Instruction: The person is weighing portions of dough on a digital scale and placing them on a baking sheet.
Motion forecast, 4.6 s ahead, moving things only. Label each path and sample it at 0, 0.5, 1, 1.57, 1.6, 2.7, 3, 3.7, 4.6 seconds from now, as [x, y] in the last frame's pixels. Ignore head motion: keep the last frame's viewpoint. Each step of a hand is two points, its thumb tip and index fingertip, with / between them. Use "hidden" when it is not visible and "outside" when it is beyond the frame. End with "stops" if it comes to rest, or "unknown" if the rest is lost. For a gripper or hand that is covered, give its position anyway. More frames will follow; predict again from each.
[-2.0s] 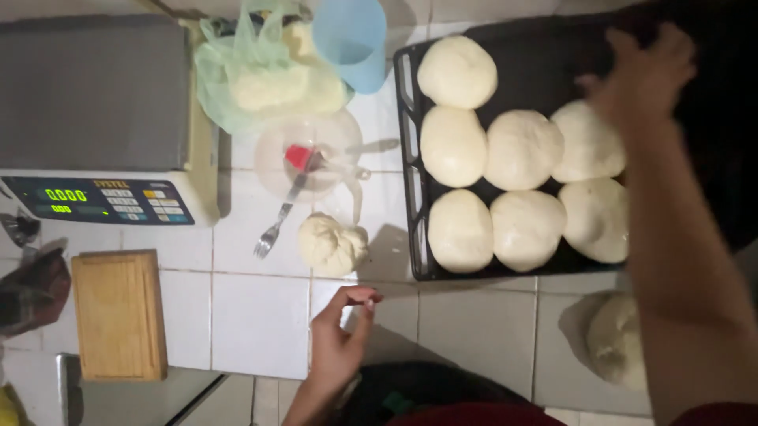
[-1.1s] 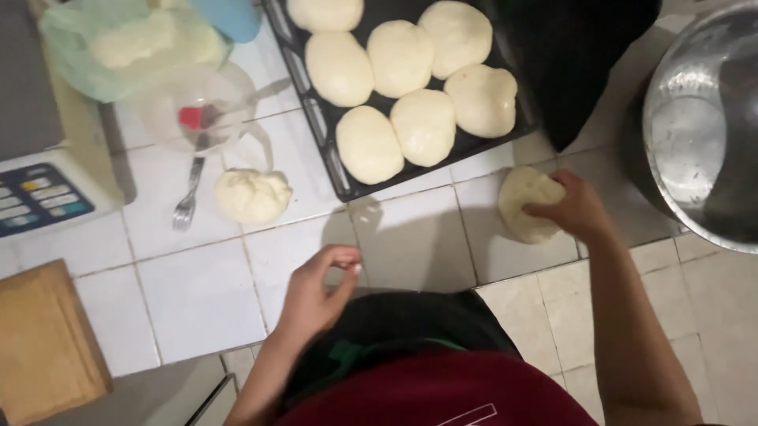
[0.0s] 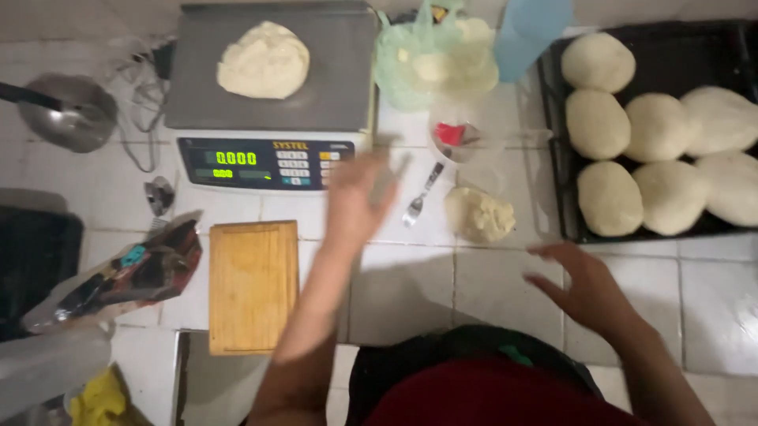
large dough ball: [263, 62] [263, 62] [263, 62] [263, 62] [263, 62] [263, 62] [263, 62] [263, 62] [283, 17]
medium dough lump: [480, 214] [465, 214] [476, 267] [486, 254] [488, 254] [329, 267] [356, 239] [413, 240] [479, 197]
left hand: [394, 188]/[387, 164] [407, 231]/[397, 196] [484, 291]/[469, 242] [473, 296]/[462, 270] [473, 296]/[461, 271] [342, 278]/[338, 257] [362, 262]/[358, 232] [419, 274]/[413, 239] outside
right hand: [524, 279]/[535, 250] [479, 241]/[486, 220] [465, 298]/[453, 229] [458, 258]/[461, 249] [460, 254]/[466, 248] [281, 57]/outside [372, 207]/[358, 177] [424, 212]/[416, 201] [465, 236]/[465, 182]

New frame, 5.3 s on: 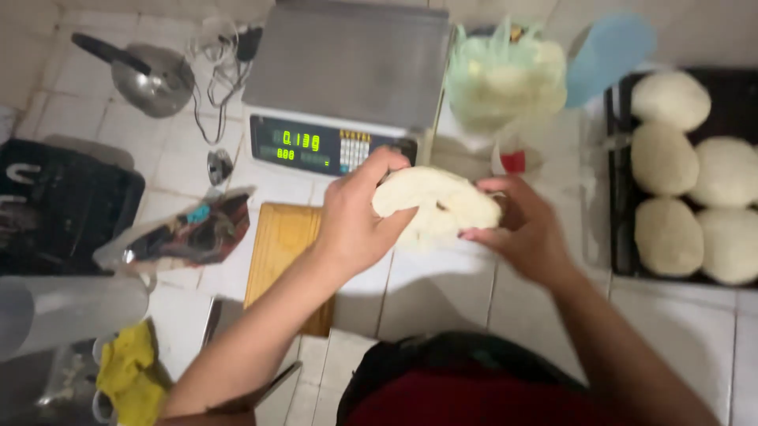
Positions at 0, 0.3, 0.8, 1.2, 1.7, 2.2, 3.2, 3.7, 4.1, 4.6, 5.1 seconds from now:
large dough ball: [434, 204] [424, 261] [425, 254] [438, 235] [449, 312] [425, 260] [430, 273] [432, 280] [433, 329] [596, 308] [712, 74]
left hand: [411, 207]/[406, 175] [408, 267]/[397, 254] [400, 240]/[400, 242] [431, 240]/[427, 243] [445, 292]/[443, 288] [415, 276]/[419, 274] [402, 256]/[404, 260] [409, 278]/[413, 262] [403, 307]/[412, 289] [496, 306]/[491, 277] [459, 274]/[455, 266]
right hand: [468, 237]/[483, 192] [451, 257]/[463, 242] [453, 253]/[454, 255] [436, 270]/[439, 269] [445, 314]/[449, 308] [441, 280]/[447, 282] [466, 261]/[468, 271] [466, 278]/[451, 268] [471, 299]/[447, 286] [614, 277]/[581, 265] [711, 48]/[712, 51]

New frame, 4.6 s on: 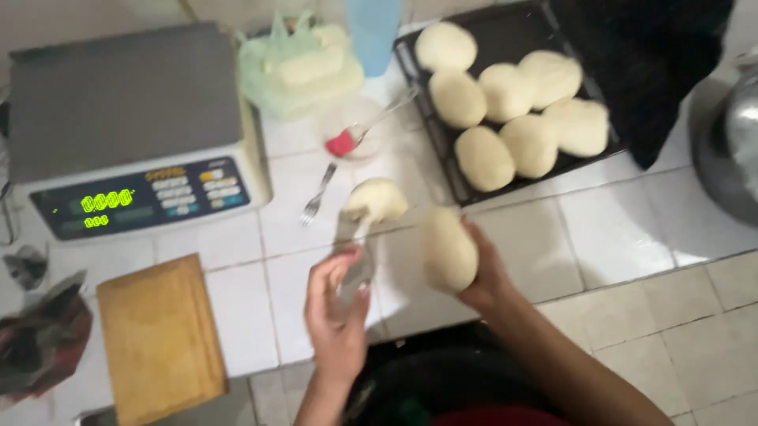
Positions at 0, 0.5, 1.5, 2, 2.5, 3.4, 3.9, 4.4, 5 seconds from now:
large dough ball: [448, 250] [482, 18] [482, 65] stops
medium dough lump: [377, 201] [377, 201] [120, 149] [30, 126] [30, 126] [254, 268] [292, 297] [370, 303] [322, 309]
small flattish dough piece: hidden hidden hidden hidden hidden hidden hidden [78, 78] [71, 106]
left hand: [363, 284]/[350, 259] [343, 264]/[337, 257] [126, 170]/[78, 160] [389, 362]/[383, 324] [231, 230]/[195, 212] [303, 251]/[282, 216] [312, 297]/[294, 275] [134, 104]/[83, 72] [368, 322]/[332, 262]
right hand: [466, 215]/[441, 213] outside [462, 265]/[469, 256] [415, 284]/[419, 273] [416, 282]/[418, 277] [292, 274]/[297, 200] [324, 290]/[315, 270] [368, 263]/[344, 241] [357, 261]/[350, 249]

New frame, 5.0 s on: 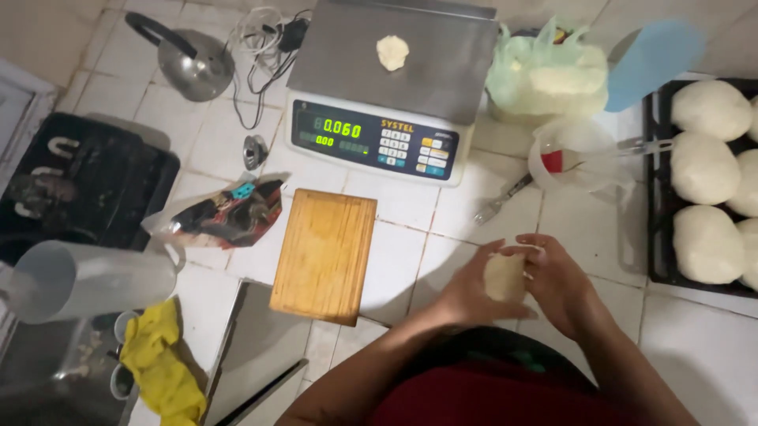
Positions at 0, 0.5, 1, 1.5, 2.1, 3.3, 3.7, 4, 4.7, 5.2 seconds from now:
medium dough lump: [505, 277] [499, 263] [490, 262] [507, 280] [481, 243] [465, 279] stops
small flattish dough piece: [392, 52] [392, 52] [392, 52] [392, 52] [392, 52] [519, 220] [495, 279] [467, 279] [441, 284] [385, 224]
small rounded dough piece: hidden hidden hidden hidden [454, 229] [381, 70] stops
left hand: [525, 310]/[504, 245] [520, 279]/[504, 241] [494, 272]/[488, 254] [514, 287]/[513, 268] [448, 239]/[442, 216] [503, 217]/[509, 202] [489, 287]/[485, 271] [484, 293]/[464, 252] [450, 288]/[446, 264] [405, 223]/[397, 208]
right hand: [536, 253]/[524, 241] [497, 311]/[500, 240] [486, 289]/[498, 236] [485, 289]/[480, 275] [476, 265]/[473, 217] [521, 239]/[545, 195] [493, 305]/[505, 251] [473, 317]/[482, 259] [464, 295]/[463, 281] [699, 317]/[688, 302]

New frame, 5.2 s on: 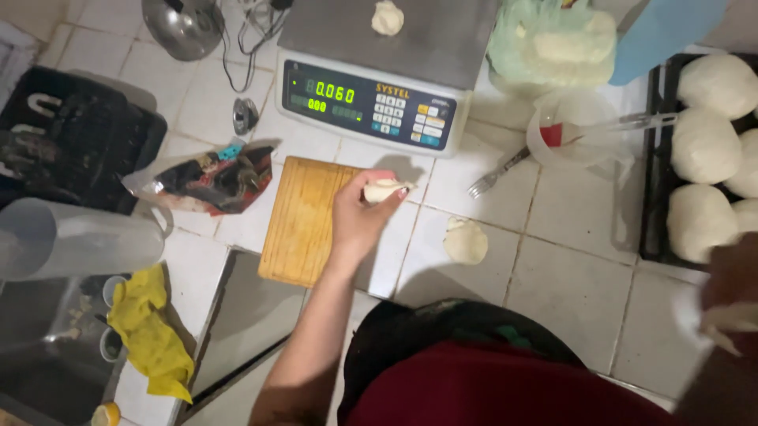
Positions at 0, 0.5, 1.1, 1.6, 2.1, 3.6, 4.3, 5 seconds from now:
small flattish dough piece: [385, 189] [407, 35] stops
small rounded dough piece: [387, 18] [391, 26] [340, 112] [421, 247] [439, 247] [320, 71] [339, 23] [339, 23]
tiny dough scrap: [728, 322] [654, 264] [561, 270] [596, 246] hidden [687, 240] [585, 237] hidden
left hand: [405, 188]/[397, 172] [393, 23]/outside [304, 143]/[323, 85] [404, 234]/[438, 214] [439, 245]/[459, 209] [343, 87]/[316, 51] [479, 252]/[482, 235] [460, 176]/[481, 123]
right hand: [698, 276]/[687, 261] [691, 289]/[675, 258] [568, 317]/[572, 289] [620, 219]/[605, 242] [559, 242]/[546, 228] [683, 252]/[688, 243] [588, 234]/[561, 198] [555, 146]/[543, 110]

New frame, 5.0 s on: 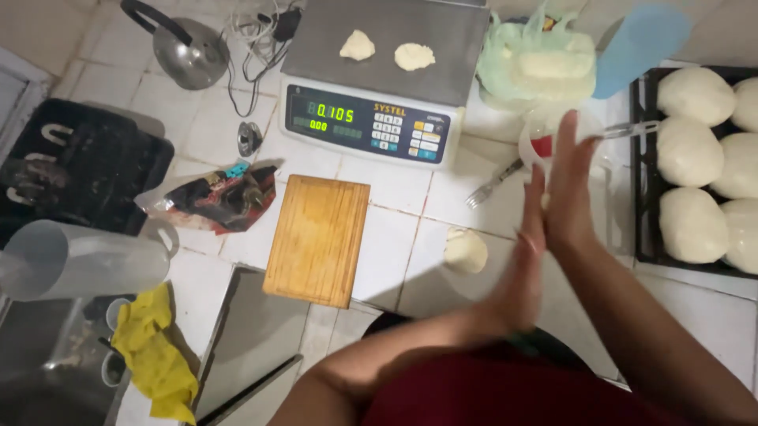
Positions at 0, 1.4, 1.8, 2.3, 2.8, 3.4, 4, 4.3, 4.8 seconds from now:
small rounded dough piece: [356, 46] [356, 46] [357, 21] [509, 166] [654, 220] outside outside outside outside
left hand: [477, 190]/[496, 137] [407, 178]/[445, 165] [378, 61]/[374, 36] [478, 144]/[482, 128] [481, 165]/[555, 147] [718, 198]/outside outside outside outside
right hand: [573, 160]/[557, 124] [538, 247]/[518, 192] [560, 239]/[549, 220] [585, 202]/[584, 147] [519, 217]/[586, 142] outside outside outside outside

